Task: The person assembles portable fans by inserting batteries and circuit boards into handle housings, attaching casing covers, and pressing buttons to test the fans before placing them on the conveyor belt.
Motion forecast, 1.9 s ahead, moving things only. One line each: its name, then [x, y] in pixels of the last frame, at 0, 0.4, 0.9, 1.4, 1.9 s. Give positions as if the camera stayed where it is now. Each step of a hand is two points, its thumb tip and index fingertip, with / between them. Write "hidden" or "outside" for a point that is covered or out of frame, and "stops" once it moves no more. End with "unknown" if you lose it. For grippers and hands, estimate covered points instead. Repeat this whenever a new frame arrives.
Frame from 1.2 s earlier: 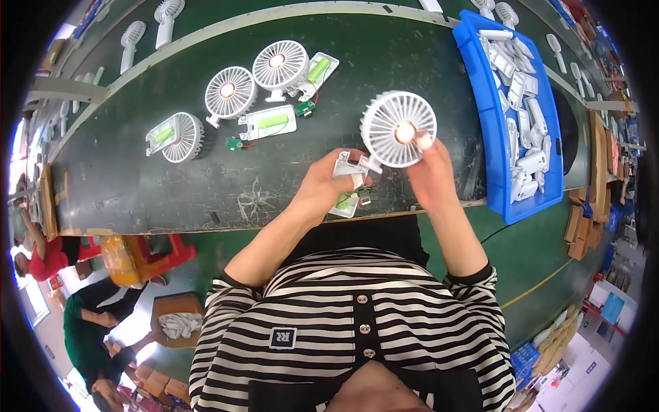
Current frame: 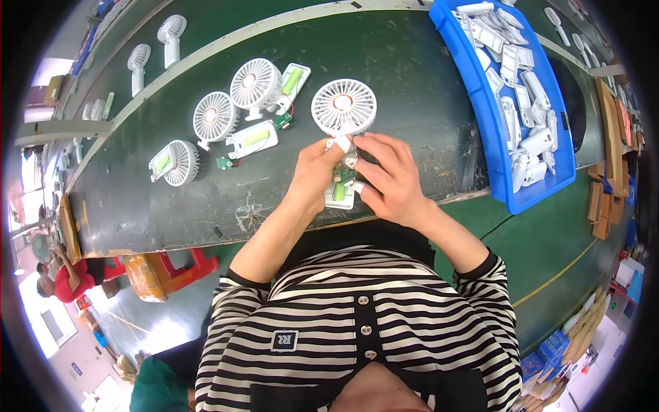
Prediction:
white portable fan with open handle: [343, 130] [355, 140] [348, 134] [342, 143] [330, 154]
left hand: [345, 140]/[354, 143] [352, 157]/[364, 156] [346, 155]/[359, 151] [348, 152]/[362, 152] [333, 154]/[352, 161]
right hand: [366, 184]/[359, 163] [361, 185]/[356, 174] [356, 192]/[345, 180] [353, 189]/[346, 180] [344, 173]/[343, 168]

